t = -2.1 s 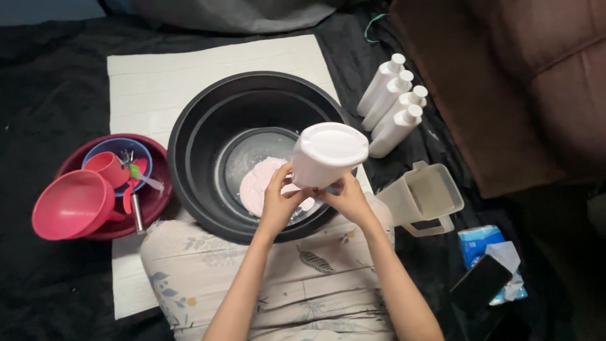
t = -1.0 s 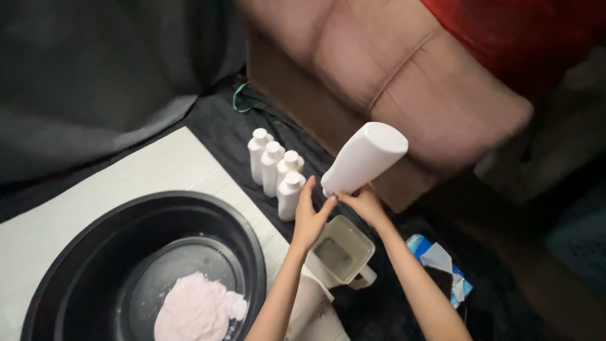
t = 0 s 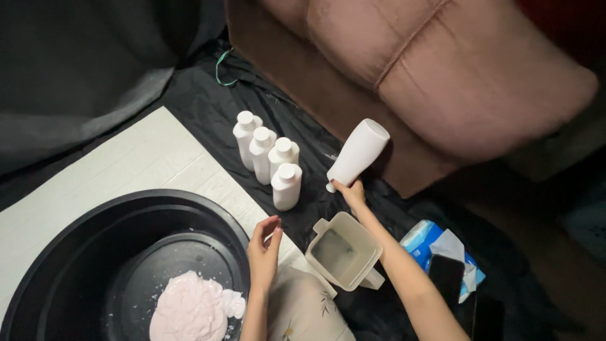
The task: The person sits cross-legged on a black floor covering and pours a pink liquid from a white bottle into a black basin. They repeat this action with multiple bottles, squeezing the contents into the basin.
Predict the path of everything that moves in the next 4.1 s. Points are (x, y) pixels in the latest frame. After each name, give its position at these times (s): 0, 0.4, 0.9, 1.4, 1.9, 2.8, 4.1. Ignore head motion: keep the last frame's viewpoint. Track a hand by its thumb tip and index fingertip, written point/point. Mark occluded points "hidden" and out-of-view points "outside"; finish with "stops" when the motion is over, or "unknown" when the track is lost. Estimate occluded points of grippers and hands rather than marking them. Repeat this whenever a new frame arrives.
white plastic bottle: (358, 154) (355, 151) (263, 279) stops
white plastic bottle: (286, 188) (286, 188) (286, 188) (283, 186) (242, 247) outside outside
white bottle cap: (287, 171) (287, 171) (287, 171) (285, 176) (225, 253) outside outside
left hand: (278, 229)/(278, 219) (279, 227)/(279, 217) (283, 218)/(272, 207) (298, 190)/(280, 179) (271, 237)/(237, 228) outside outside
right hand: (333, 182)/(349, 175) (332, 180)/(350, 174) (338, 190)/(360, 172) (371, 224)/(371, 206) (362, 192)/(356, 178) outside outside

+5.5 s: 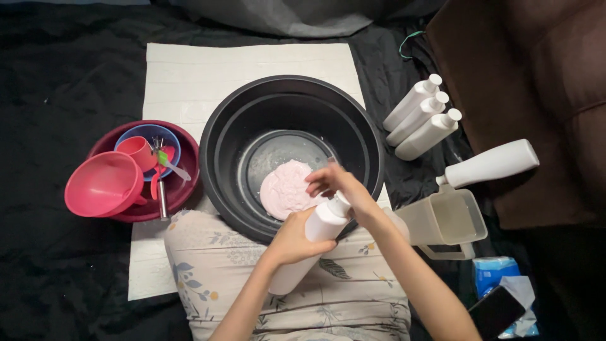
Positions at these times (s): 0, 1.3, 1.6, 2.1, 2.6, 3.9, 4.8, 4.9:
white plastic bottle: (308, 246) (337, 274) (338, 284) (331, 273) (331, 258) (327, 260) (316, 212) (316, 210)
white bottle cap: (343, 201) (381, 226) (378, 230) (364, 224) (374, 213) (392, 169) (388, 172) (388, 172)
left hand: (333, 248)/(328, 223) (337, 301)/(354, 274) (335, 313)/(361, 290) (337, 296)/(348, 270) (337, 281)/(343, 235) (332, 282)/(343, 261) (322, 221)/(331, 200) (322, 219)/(330, 198)
right hand: (334, 162)/(306, 181) (352, 239)/(363, 244) (351, 249)/(365, 253) (354, 210)/(329, 214) (339, 213)/(349, 224) (409, 162)/(380, 168) (371, 173)/(370, 169) (372, 175)/(369, 176)

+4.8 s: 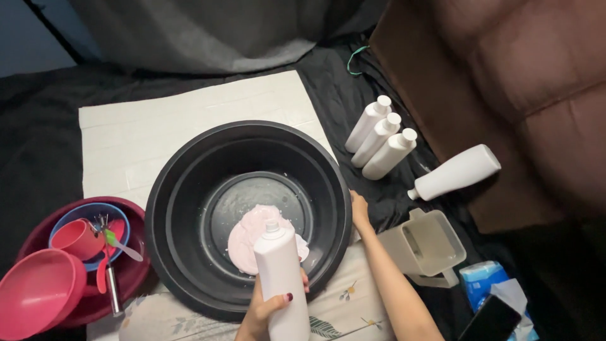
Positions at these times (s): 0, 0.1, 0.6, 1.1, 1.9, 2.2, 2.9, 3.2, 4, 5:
white plastic bottle: (281, 284) (281, 281) (267, 280) (284, 276) (265, 176) (261, 172) (265, 168) (265, 173) (254, 194) (261, 194)
left hand: (288, 298)/(298, 263) (288, 295)/(297, 260) (275, 286)/(287, 267) (282, 244)/(306, 249) (274, 208)/(254, 170) (269, 201)/(248, 163) (267, 192)/(248, 172) (266, 191)/(249, 180) (290, 196)/(205, 172) (287, 211)/(240, 162)
right hand: (347, 197)/(346, 192) (349, 199)/(346, 200) (373, 197)/(382, 174) (277, 228)/(269, 215) (265, 203)/(269, 181) (257, 206)/(268, 166) (271, 182)/(277, 163) (266, 184)/(273, 170) (262, 196)/(268, 181) (251, 223)/(253, 169)

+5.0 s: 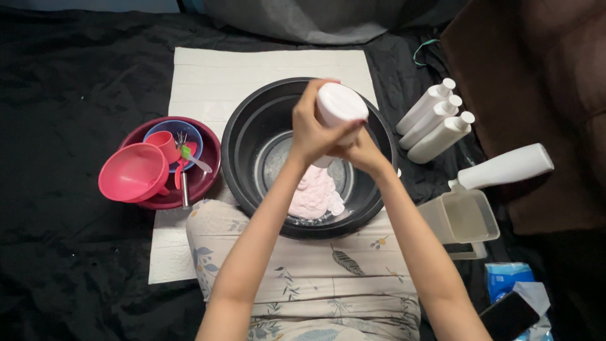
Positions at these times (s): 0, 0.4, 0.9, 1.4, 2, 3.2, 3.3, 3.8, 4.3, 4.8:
white plastic bottle: (336, 118) (322, 120) (318, 141) (322, 141) (332, 124) (349, 109) (347, 109) (342, 105) (339, 108) (334, 106)
left hand: (364, 121)/(334, 80) (309, 94)/(317, 99) (296, 115)/(302, 132) (300, 109)/(308, 127) (363, 139)/(327, 86) (346, 129)/(342, 99) (346, 127)/(339, 97) (350, 119)/(335, 95) (347, 116)/(332, 107) (340, 113)/(326, 102)
right hand: (318, 148)/(326, 107) (314, 145)/(319, 110) (320, 153)/(324, 140) (311, 153)/(317, 134) (304, 166)/(316, 135) (329, 143)/(355, 107) (332, 141)/(352, 104) (329, 131)/(343, 111) (331, 127)/(341, 121) (328, 128)/(337, 124)

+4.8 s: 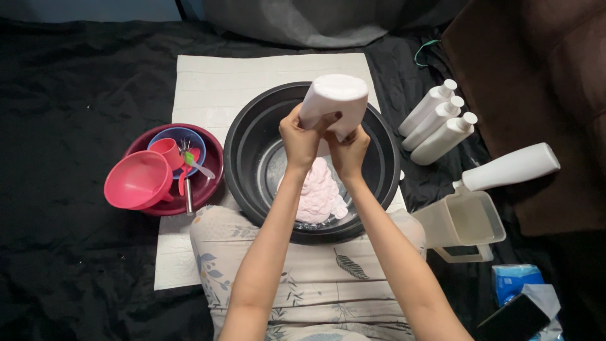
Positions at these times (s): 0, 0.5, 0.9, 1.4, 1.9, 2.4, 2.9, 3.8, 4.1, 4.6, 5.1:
white plastic bottle: (333, 110) (324, 115) (335, 126) (332, 112) (343, 119) (338, 113) (338, 124) (351, 114) (346, 113) (342, 117) (344, 124)
left hand: (339, 117)/(325, 106) (358, 119)/(296, 93) (354, 140)/(322, 95) (345, 122)/(324, 90) (347, 124)/(337, 113) (374, 132)/(306, 79) (359, 136)/(328, 94) (347, 134)/(342, 122) (341, 131)/(336, 120) (336, 134)/(329, 121) (378, 132)/(312, 90)
right hand: (328, 132)/(337, 127) (324, 142)/(341, 124) (330, 136)/(359, 107) (331, 137)/(342, 97) (338, 125)/(352, 113) (341, 126)/(353, 122) (325, 142)/(347, 111) (338, 146)/(346, 127) (334, 147)/(341, 131) (335, 146)/(341, 139) (323, 143)/(340, 126)

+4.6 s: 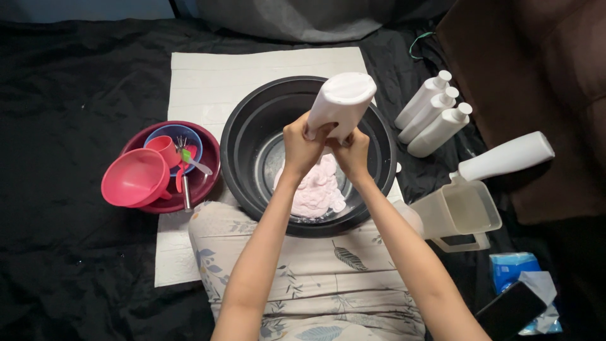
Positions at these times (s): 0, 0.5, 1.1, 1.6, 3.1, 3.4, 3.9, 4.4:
white plastic bottle: (338, 110) (340, 117) (334, 111) (335, 113) (322, 133) (325, 134) (334, 126) (320, 124)
left hand: (333, 126)/(325, 114) (374, 123)/(307, 82) (348, 122)/(323, 90) (335, 124)/(331, 107) (307, 161)/(302, 161) (310, 161)/(305, 158) (320, 171)/(301, 134) (328, 169)/(308, 139)
right hand: (332, 140)/(338, 132) (320, 136)/(336, 119) (309, 149)/(346, 106) (328, 130)/(339, 116) (323, 157)/(326, 153) (323, 159)/(328, 150) (302, 146)/(319, 119) (280, 160)/(302, 124)

